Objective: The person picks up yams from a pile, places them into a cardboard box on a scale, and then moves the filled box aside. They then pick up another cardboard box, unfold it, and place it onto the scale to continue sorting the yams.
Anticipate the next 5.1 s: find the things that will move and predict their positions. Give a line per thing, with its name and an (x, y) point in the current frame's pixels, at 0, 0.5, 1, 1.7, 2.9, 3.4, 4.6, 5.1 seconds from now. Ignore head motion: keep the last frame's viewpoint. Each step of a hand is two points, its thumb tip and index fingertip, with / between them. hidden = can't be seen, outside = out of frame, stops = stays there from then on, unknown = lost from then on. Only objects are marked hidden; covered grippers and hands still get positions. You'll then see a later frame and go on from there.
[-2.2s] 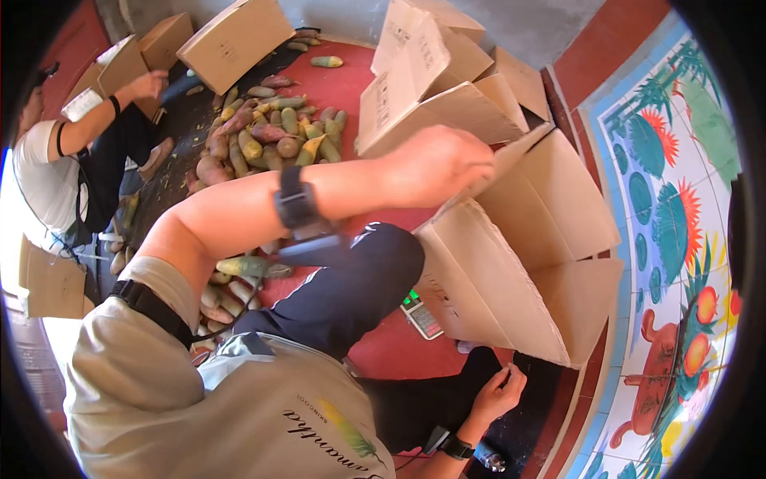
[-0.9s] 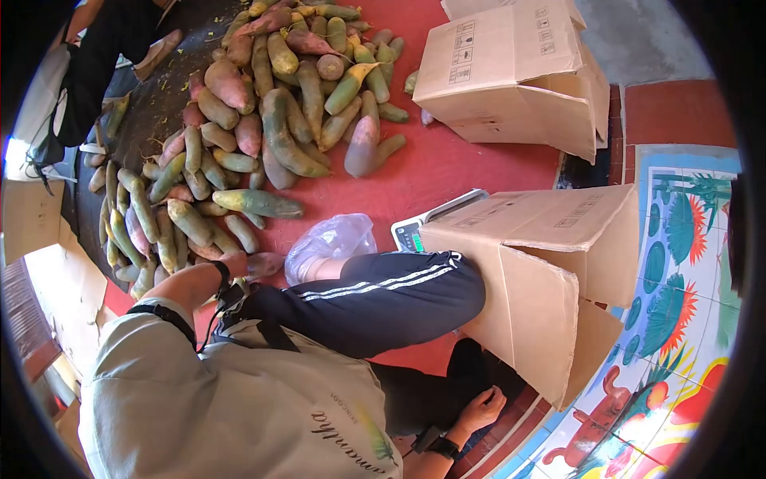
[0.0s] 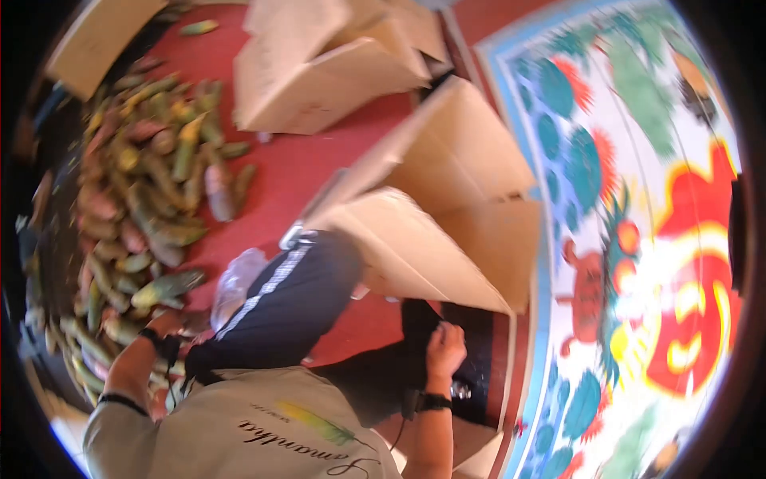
large purple yam: (191, 321) (186, 300) (181, 277) (184, 195) (360, 346) (363, 352) (397, 346) (394, 354)
left hand: (177, 331)/(175, 329) (187, 310)/(184, 300) (173, 279)/(168, 272) (152, 205)/(157, 188) (333, 300)/(339, 319) (355, 326)/(338, 331) (358, 347)/(358, 334) (365, 342)/(374, 333)
right hand: (441, 328)/(443, 324) (441, 333)/(446, 329) (443, 333)/(448, 331) (446, 335)/(450, 336) (381, 382)/(387, 334) (369, 383)/(379, 341) (399, 371)/(411, 334) (391, 376)/(404, 338)

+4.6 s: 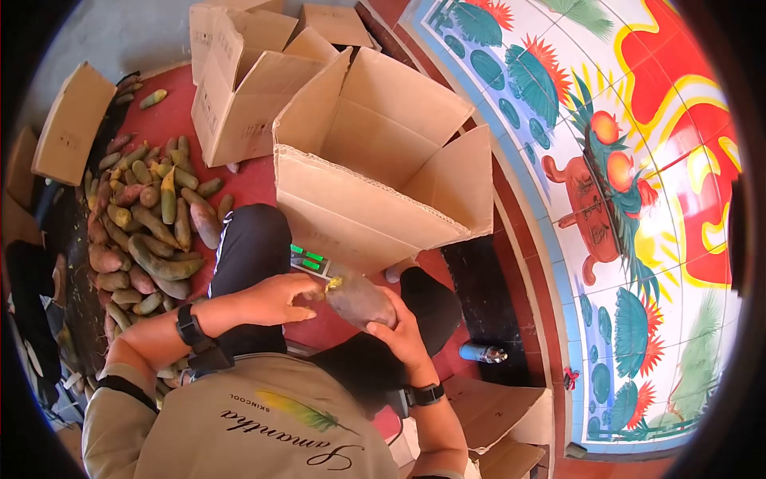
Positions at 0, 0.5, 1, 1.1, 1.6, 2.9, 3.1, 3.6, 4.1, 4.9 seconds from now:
large purple yam: (360, 302) (355, 309) (359, 309) (357, 310) stops
right hand: (366, 326)/(377, 288) (359, 333)/(369, 293) (362, 335)/(373, 295) (362, 336)/(372, 295) (358, 340)/(365, 301) (365, 342)/(371, 302) (363, 344)/(367, 303) (362, 346)/(366, 303) (363, 349)/(369, 306) (360, 342)/(375, 299)

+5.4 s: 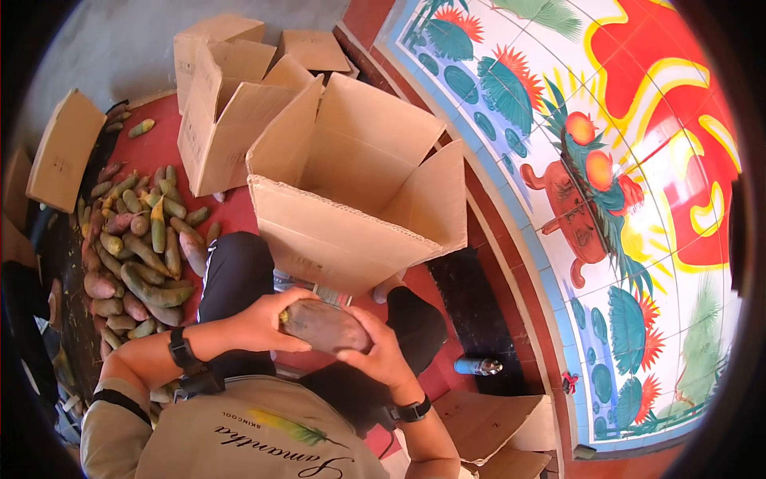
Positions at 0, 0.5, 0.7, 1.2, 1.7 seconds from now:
large purple yam: (324, 327) (319, 161) (335, 168) (302, 220) (302, 220)
left hand: (305, 351)/(318, 299) (301, 183)/(286, 125) (322, 183)/(328, 136) (299, 212)/(310, 193) (195, 222)/(196, 218)
right hand: (340, 348)/(353, 307) (398, 272)/(413, 252) (395, 293)/(400, 285) (397, 295)/(402, 287) (405, 273)/(414, 266)

